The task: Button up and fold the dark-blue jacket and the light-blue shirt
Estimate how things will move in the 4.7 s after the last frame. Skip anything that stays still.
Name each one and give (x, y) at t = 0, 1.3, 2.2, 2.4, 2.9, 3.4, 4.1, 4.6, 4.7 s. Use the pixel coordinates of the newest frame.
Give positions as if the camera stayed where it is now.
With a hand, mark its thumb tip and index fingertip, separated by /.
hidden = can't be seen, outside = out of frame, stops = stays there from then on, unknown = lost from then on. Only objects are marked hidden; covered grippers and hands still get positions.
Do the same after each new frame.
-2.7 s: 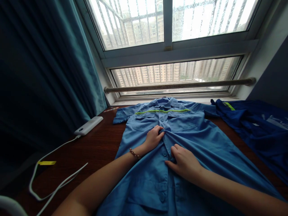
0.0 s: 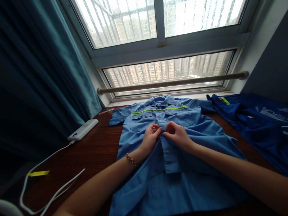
left hand: (163, 128)/(160, 128) (167, 140)/(164, 130) (171, 138)/(166, 131) (170, 139)/(166, 131) (169, 142)/(166, 131) (171, 140)/(165, 132) (169, 140)/(171, 136) (167, 132)/(167, 132) (164, 131)/(164, 131)
right hand: (163, 134)/(167, 131) (166, 133)/(170, 138) (167, 133)/(172, 140) (166, 134)/(171, 141) (166, 134)/(172, 141) (167, 132)/(172, 140) (167, 135)/(171, 142) (167, 130)/(174, 139) (160, 151)/(168, 149)

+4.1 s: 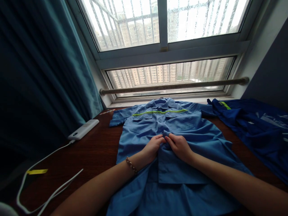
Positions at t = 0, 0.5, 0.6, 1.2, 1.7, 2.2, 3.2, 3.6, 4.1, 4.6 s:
left hand: (168, 142)/(170, 139) (166, 135)/(167, 135) (164, 133)/(164, 133) (165, 135)/(163, 135) (163, 134)/(162, 134) (164, 132)/(162, 134) (172, 147)/(173, 149) (168, 143)/(172, 141) (171, 141)/(171, 137) (170, 141)/(164, 134)
right hand: (166, 138)/(170, 144) (167, 133)/(174, 142) (160, 153)/(167, 152) (171, 161)/(166, 160) (177, 151)/(170, 156) (176, 154)/(178, 155) (174, 137)/(173, 138) (173, 134)/(171, 134) (171, 133)/(173, 131) (168, 137)/(167, 136)

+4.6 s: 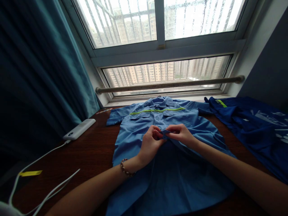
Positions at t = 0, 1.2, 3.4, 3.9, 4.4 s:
light-blue shirt with neon stripe: (166, 146) (165, 146) (165, 159) (163, 161) (163, 161)
left hand: (167, 139)/(161, 132) (162, 137)/(166, 137) unknown
right hand: (165, 135)/(164, 134) (169, 140)/(166, 138) outside unknown

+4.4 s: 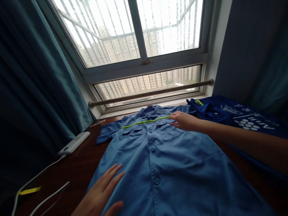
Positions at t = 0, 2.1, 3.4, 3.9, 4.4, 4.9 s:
light-blue shirt with neon stripe: (154, 156) (154, 147) stops
left hand: (120, 202)/(125, 174) (149, 124)/(147, 120) stops
right hand: (170, 125)/(169, 122) (180, 99)/(179, 98) (162, 118)/(162, 116) (157, 118)/(158, 115) (156, 121)/(158, 117) (156, 121)/(158, 117)

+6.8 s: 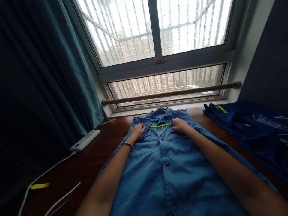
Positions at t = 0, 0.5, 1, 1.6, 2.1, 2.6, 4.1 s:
light-blue shirt with neon stripe: (166, 157) (167, 158) (167, 159) (166, 158) (171, 147) (177, 175) outside
left hand: (146, 127)/(144, 124) (146, 127)/(144, 125) (132, 126)/(130, 125) (138, 122)/(136, 121) (131, 102)/(127, 98) unknown
right hand: (174, 127)/(172, 123) (182, 116)/(183, 114) (185, 115)/(186, 115) (182, 109)/(181, 111) (193, 84)/(193, 80) (228, 157)/(211, 141) outside

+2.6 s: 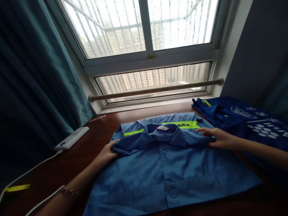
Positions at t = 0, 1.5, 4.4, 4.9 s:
light-blue shirt with neon stripe: (166, 161) (165, 190) outside (271, 117)
right hand: (208, 142)/(195, 130) (246, 213)/outside unknown

